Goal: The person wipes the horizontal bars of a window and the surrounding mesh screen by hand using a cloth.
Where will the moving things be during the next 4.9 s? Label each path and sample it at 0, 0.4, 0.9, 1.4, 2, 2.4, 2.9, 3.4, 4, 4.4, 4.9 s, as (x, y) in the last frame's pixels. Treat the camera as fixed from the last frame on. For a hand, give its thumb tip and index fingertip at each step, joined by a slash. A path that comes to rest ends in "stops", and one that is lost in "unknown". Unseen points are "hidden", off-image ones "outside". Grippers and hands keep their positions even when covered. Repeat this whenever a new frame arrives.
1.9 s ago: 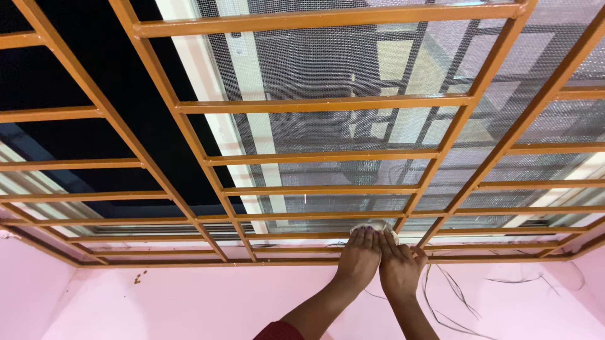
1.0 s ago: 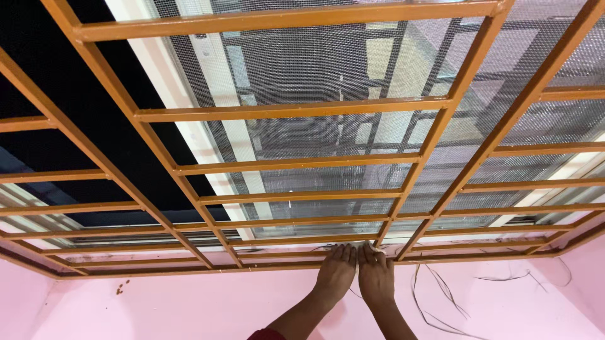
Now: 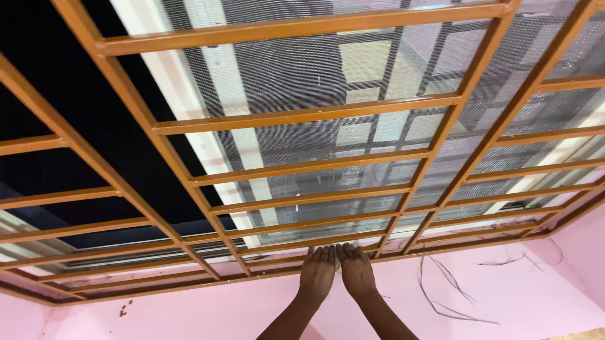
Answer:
white cleaning cloth: (337, 262) (311, 264) (282, 269) (271, 266) (272, 261) (271, 257) (271, 258) (299, 252) (322, 251) (342, 248) (361, 247)
left hand: (329, 261)/(330, 247) (301, 264)/(303, 250) (272, 270)/(274, 256) (261, 274)/(262, 257) (265, 273)/(266, 255) (267, 271)/(267, 256) (276, 271)/(275, 260) (299, 267)/(298, 261) (320, 267)/(318, 264) (340, 264)/(338, 260) (353, 263)/(351, 257)
right hand: (345, 261)/(339, 245) (319, 264)/(312, 247) (289, 268)/(285, 252) (279, 269)/(275, 254) (278, 267)/(276, 256) (280, 268)/(275, 258) (289, 268)/(283, 258) (313, 264)/(305, 251) (333, 262)/(325, 249) (355, 262)/(347, 246) (368, 275)/(365, 250)

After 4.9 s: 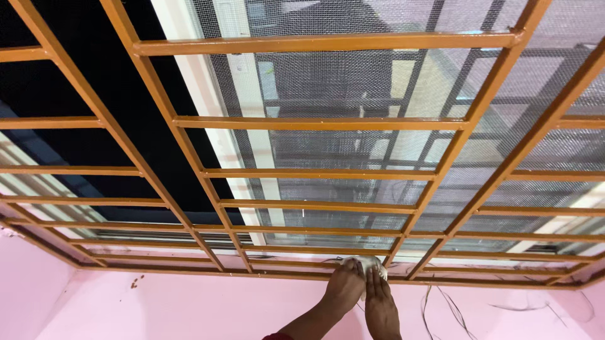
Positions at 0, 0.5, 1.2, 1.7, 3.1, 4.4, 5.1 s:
white cleaning cloth: (367, 265) (372, 283) (397, 331) outside (544, 203) outside outside
left hand: (356, 280)/(355, 274) (363, 307)/(365, 304) (399, 338)/(398, 325) outside/(446, 331) (524, 186)/(528, 169) outside outside
right hand: (371, 296)/(370, 269) (371, 317)/(376, 294) outside/(412, 330) outside (543, 194)/(544, 161) outside outside

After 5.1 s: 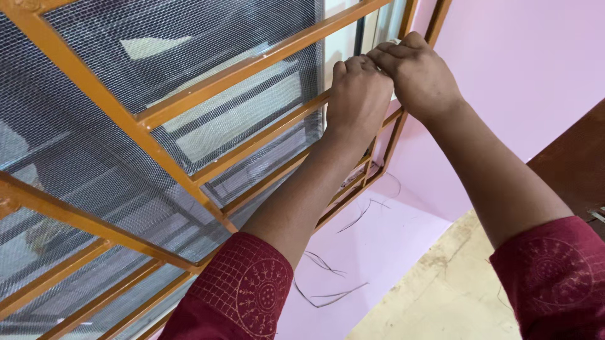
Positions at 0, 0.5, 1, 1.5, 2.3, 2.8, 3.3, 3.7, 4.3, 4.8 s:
white cleaning cloth: (388, 52) (376, 64) (364, 79) (336, 98) (279, 122) (284, 120) (316, 106) (345, 94) (382, 72) (374, 73)
left hand: (366, 83)/(365, 80) (359, 83)/(359, 79) (340, 104)/(337, 98) (306, 127)/(305, 110) (268, 156)/(258, 132) (273, 154)/(264, 133) (307, 132)/(301, 108) (336, 118)/(329, 96) (371, 90)/(368, 85) (362, 87)/(357, 79)
right hand: (393, 70)/(373, 52) (380, 78)/(366, 62) (354, 97)/(343, 85) (322, 118)/(312, 101) (282, 145)/(263, 119) (290, 136)/(271, 114) (328, 117)/(309, 93) (359, 104)/(337, 82) (387, 79)/(376, 65) (387, 86)/(379, 60)

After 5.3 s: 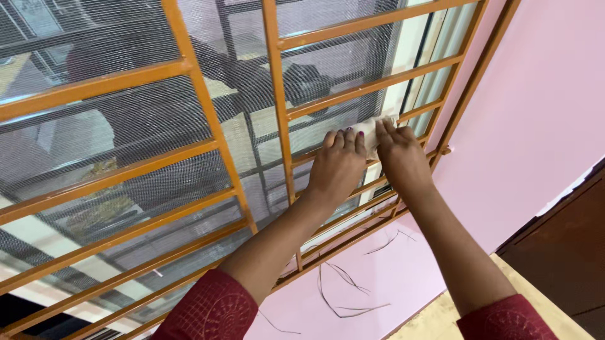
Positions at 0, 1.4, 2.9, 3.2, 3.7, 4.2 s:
white cleaning cloth: (370, 131) (318, 175) (362, 162) (375, 157) (405, 145) (418, 138)
left hand: (354, 150)/(357, 135) (310, 203)/(310, 185) (369, 178)/(364, 159) (383, 174)/(377, 155) (404, 160)/(399, 142) (404, 158)/(402, 142)
right hand: (385, 147)/(379, 122) (319, 195)/(315, 173) (371, 176)/(366, 154) (386, 171)/(380, 150) (410, 155)/(402, 139) (412, 152)/(408, 136)

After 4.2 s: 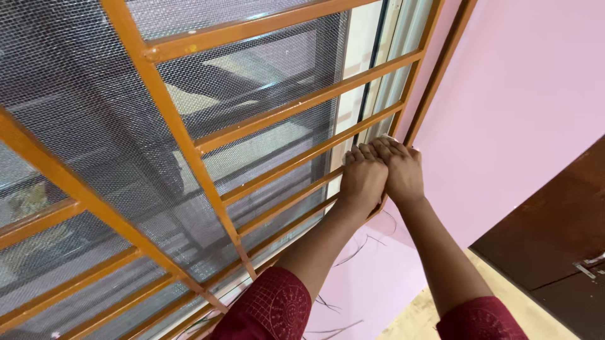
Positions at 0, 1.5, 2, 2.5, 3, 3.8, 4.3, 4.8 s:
white cleaning cloth: (382, 144) (306, 190) (304, 190) (307, 190) (321, 179) (374, 146) (381, 147) (340, 183)
left hand: (370, 166)/(366, 149) (281, 222)/(278, 207) (282, 222)/(280, 204) (285, 219)/(283, 202) (318, 202)/(313, 182) (363, 173)/(361, 152) (365, 169)/(366, 150) (341, 209)/(340, 191)
right hand: (377, 159)/(373, 143) (288, 208)/(287, 189) (290, 211)/(285, 189) (290, 207)/(286, 188) (323, 190)/(319, 171) (366, 159)/(367, 143) (375, 159)/(374, 146) (350, 210)/(346, 192)

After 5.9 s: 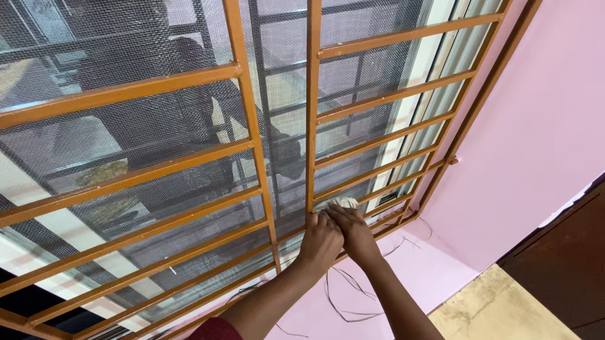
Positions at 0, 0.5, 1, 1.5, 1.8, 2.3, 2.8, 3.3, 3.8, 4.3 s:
white cleaning cloth: (337, 205) (332, 211) (346, 203) (371, 192) (385, 185) (405, 171) (421, 165) (411, 177) (386, 187) (364, 196)
left hand: (332, 232)/(330, 219) (329, 229)/(329, 226) (344, 220)/(342, 211) (371, 210)/(368, 197) (388, 203)/(384, 192) (409, 190)/(407, 187) (407, 186)/(406, 185) (392, 196)/(392, 189) (366, 207)/(366, 202) (344, 217)/(342, 209)
right hand: (336, 228)/(328, 206) (337, 224)/(328, 207) (351, 215)/(343, 200) (376, 204)/(368, 189) (393, 198)/(384, 182) (417, 182)/(408, 167) (416, 180)/(405, 169) (400, 190)/(394, 179) (374, 200)/(372, 188) (352, 212)/(344, 200)

